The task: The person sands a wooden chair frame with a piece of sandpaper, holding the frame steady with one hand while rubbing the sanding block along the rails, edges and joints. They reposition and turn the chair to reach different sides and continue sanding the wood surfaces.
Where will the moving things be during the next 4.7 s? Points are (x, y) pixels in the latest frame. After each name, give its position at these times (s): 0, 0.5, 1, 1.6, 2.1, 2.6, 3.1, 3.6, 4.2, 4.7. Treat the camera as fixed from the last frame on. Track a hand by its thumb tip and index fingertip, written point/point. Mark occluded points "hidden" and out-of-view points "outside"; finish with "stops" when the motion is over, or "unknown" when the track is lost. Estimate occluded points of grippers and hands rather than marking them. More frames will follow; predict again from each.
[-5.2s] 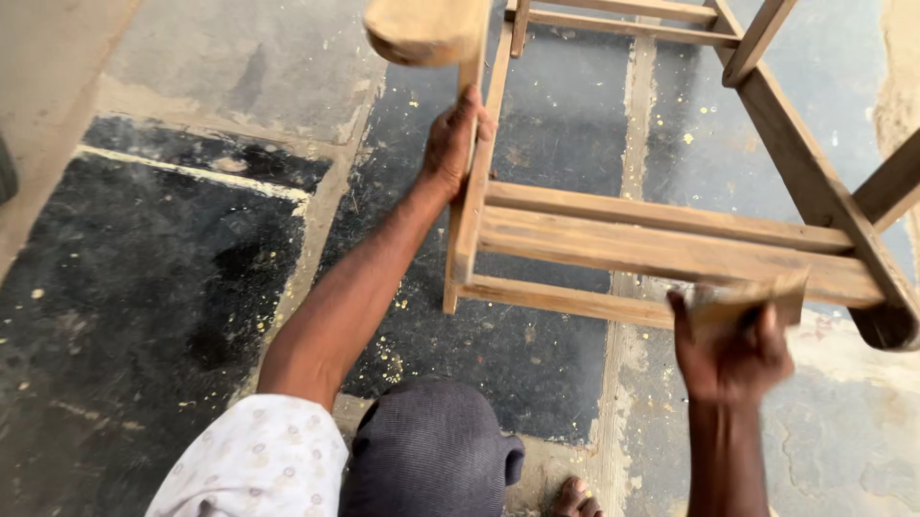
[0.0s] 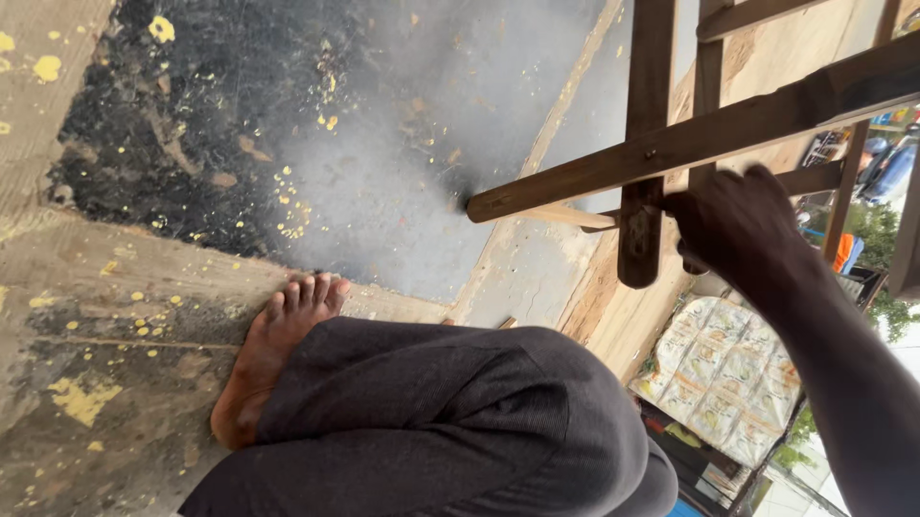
wooden chair frame: hidden hidden hidden (702, 143) (729, 140) (704, 151) (655, 160) (673, 155) (668, 155) (664, 154)
flat brown sanding piece (scraper-like): hidden (682, 216) (672, 310) (685, 338) (644, 333) (570, 296) (500, 225) (499, 219) (499, 227) (479, 239)
right hand: (685, 240)/(665, 222) (623, 258)/(634, 255) (675, 325)/(662, 299) (691, 341)/(682, 314) (650, 335)/(636, 311) (567, 310)/(562, 273) (490, 245)/(489, 213) (462, 244)/(474, 242) (465, 255)/(474, 249) (448, 241)/(456, 245)

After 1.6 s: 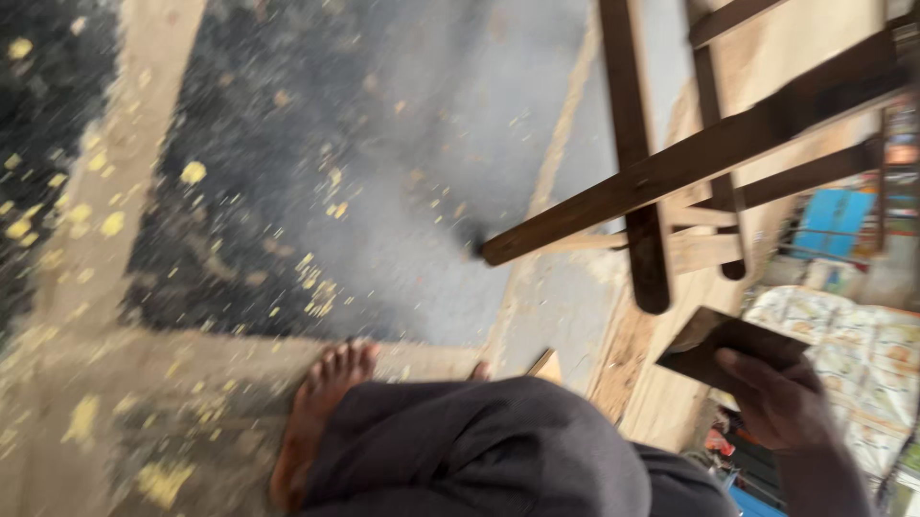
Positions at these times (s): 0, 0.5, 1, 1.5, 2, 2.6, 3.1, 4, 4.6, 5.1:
wooden chair frame: (697, 155) (726, 147) (702, 162) (653, 179) (671, 171) (665, 172) (661, 172) (690, 152) (761, 217) (656, 162)
flat brown sanding piece (scraper-like): (726, 353) (680, 353) (592, 326) (516, 262) (516, 254) (517, 263) (500, 277) (547, 355) (557, 352) (519, 362)
left hand: (378, 338)/(356, 342) (382, 332)/(357, 337) (384, 352)/(380, 335) (379, 367)/(370, 354) (382, 358)/(373, 348) (380, 346)/(367, 339) (379, 353)/(363, 348) (376, 336)/(359, 334) (608, 261)/(619, 238) (640, 275)/(673, 236)
right hand: (732, 356)/(718, 328) (686, 354)/(668, 331) (592, 340)/(580, 305) (509, 282)/(503, 252) (484, 284)/(495, 280) (487, 295)/(496, 287) (470, 284)/(478, 286) (554, 359)/(534, 354) (559, 356)/(551, 343) (522, 364)/(517, 353)

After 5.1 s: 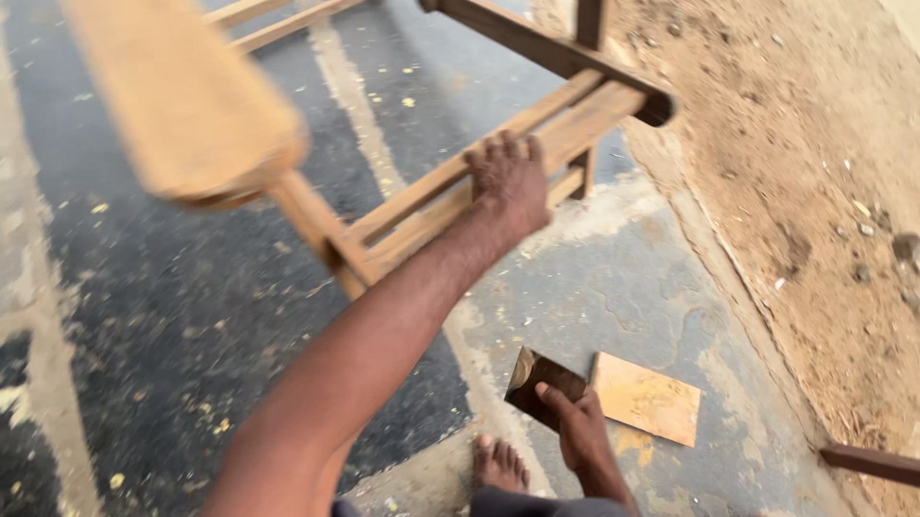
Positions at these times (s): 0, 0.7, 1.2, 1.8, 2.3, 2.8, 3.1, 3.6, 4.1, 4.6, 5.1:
wooden chair frame: (381, 129) (292, 196) (130, 295) (197, 274) (200, 277) (203, 280) (200, 282) (210, 280) (218, 273) (206, 285) (214, 275)
flat brown sanding piece (scraper-like): (545, 388) (611, 379) (490, 386) (368, 398) (370, 404) (369, 403) (371, 408) (367, 396) (387, 392) (375, 402) (393, 391)
left hand: (531, 210)/(522, 136) (262, 294)/(308, 238) outside/(12, 339) (139, 345)/(125, 310) (141, 354)/(125, 311) (144, 357)/(122, 310) (146, 352)/(117, 306) (150, 350)/(124, 300) (159, 347)/(135, 297) (159, 349)/(129, 297) (158, 347)/(127, 296)
right hand: (544, 389)/(539, 378) (614, 376)/(612, 356) (491, 387)/(504, 387) (372, 405)/(367, 381) (375, 402)/(366, 408) (383, 409)/(371, 392) (380, 418)/(367, 399) (378, 411)/(368, 393) (387, 386)/(375, 383) (389, 404)/(379, 387) (388, 409)/(370, 388)

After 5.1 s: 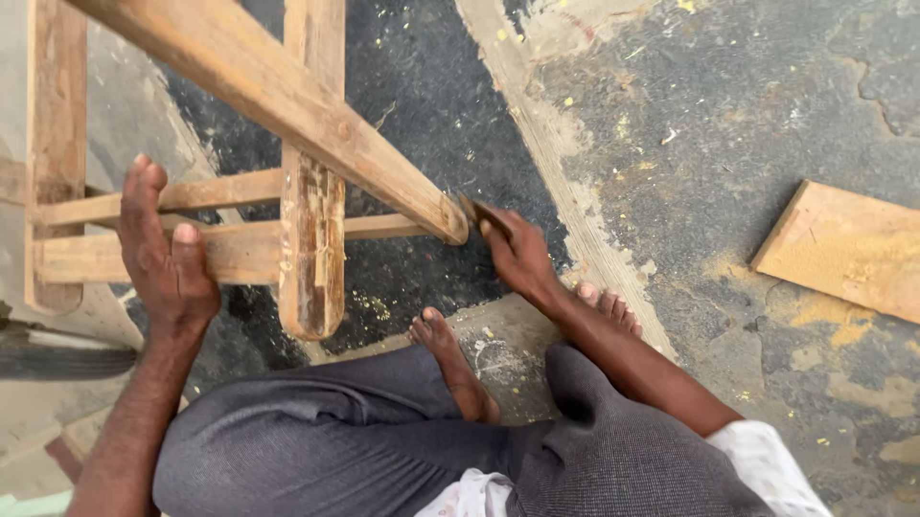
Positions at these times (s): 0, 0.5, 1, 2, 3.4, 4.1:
wooden chair frame: (223, 129) (223, 121) (112, 74) outside outside outside
flat brown sanding piece (scraper-like): (486, 218) (483, 221) (601, 137) (559, 187) (623, 100) outside
left hand: (184, 224)/(154, 168) (192, 220)/(160, 167) (164, 208)/(125, 154) outside (76, 372)/outside (140, 147)/(130, 93)
right hand: (479, 239)/(460, 216) (476, 210)/(471, 218) (606, 120)/(609, 100) (567, 180)/(560, 151) (632, 92)/(632, 51) outside

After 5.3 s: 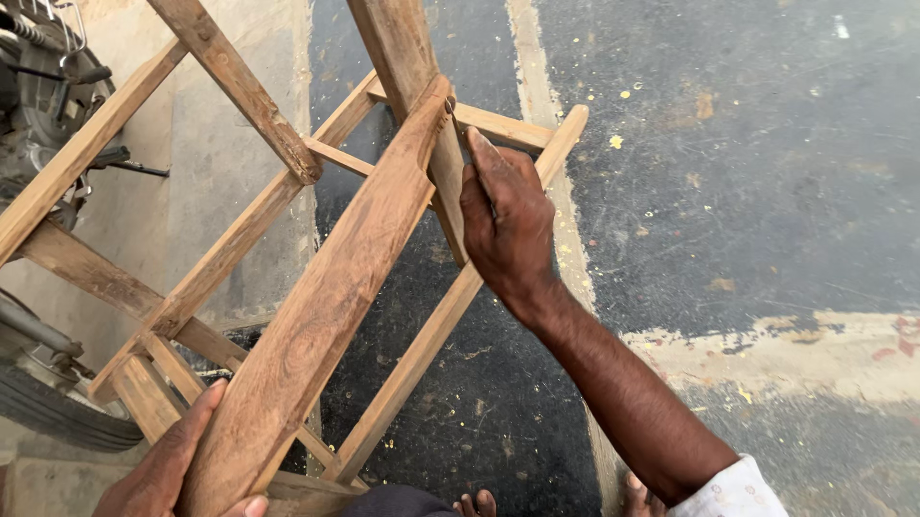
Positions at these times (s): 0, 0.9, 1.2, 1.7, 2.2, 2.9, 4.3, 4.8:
flat brown sanding piece (scraper-like): (471, 158) (482, 185) (474, 175) (516, 163) (501, 146) (506, 138) (490, 156) (522, 152)
left hand: (257, 483)/(214, 384) (258, 487)/(221, 393) (243, 478)/(231, 398) (247, 474)/(239, 396) (279, 483)/(233, 384) (280, 489)/(232, 382) (265, 486)/(220, 391) (269, 487)/(222, 386)
right hand: (468, 173)/(472, 129) (494, 186)/(477, 173) (455, 203)/(440, 204) (528, 186)/(514, 167) (504, 156)/(496, 133) (505, 146)/(493, 133) (498, 157)/(497, 134) (509, 153)/(505, 134)

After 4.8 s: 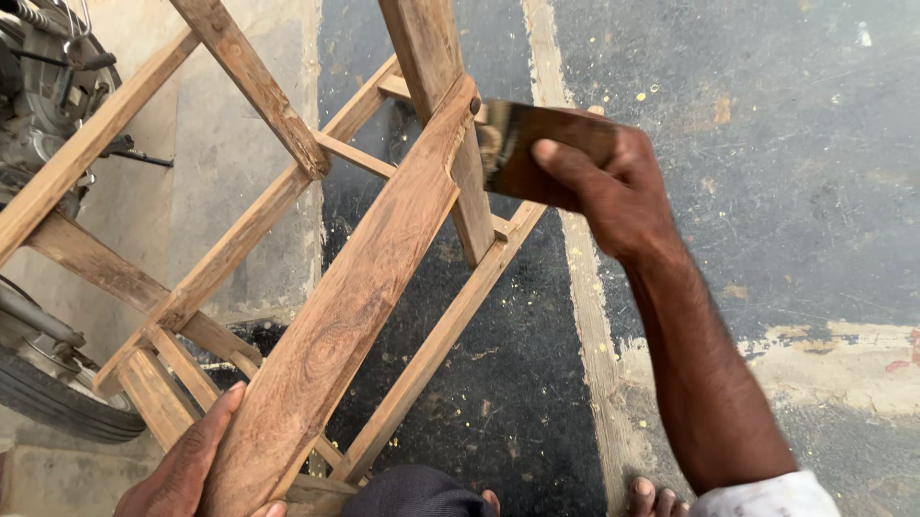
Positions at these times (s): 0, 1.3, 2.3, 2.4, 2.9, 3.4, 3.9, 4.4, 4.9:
wooden chair frame: (302, 273) (295, 260) (311, 254) (312, 256) stops
flat brown sanding piece (scraper-like): (546, 155) (499, 210) (520, 173) (525, 164) (460, 190) (480, 174) (497, 146) (539, 137) (550, 149)
left hand: (278, 487)/(232, 384) (177, 433)/(211, 427) (233, 477)/(217, 403) (231, 474)/(216, 402) (258, 486)/(226, 397) (277, 497)/(230, 387) (281, 497)/(236, 383) (273, 486)/(234, 386) (251, 473)/(233, 390)
right hand: (533, 156)/(528, 136) (512, 201)/(497, 198) (523, 179)/(515, 154) (521, 172)/(514, 145) (466, 207)/(453, 160) (496, 170)/(462, 146) (498, 160)/(474, 137) (540, 146)/(521, 130) (539, 161)/(516, 139)

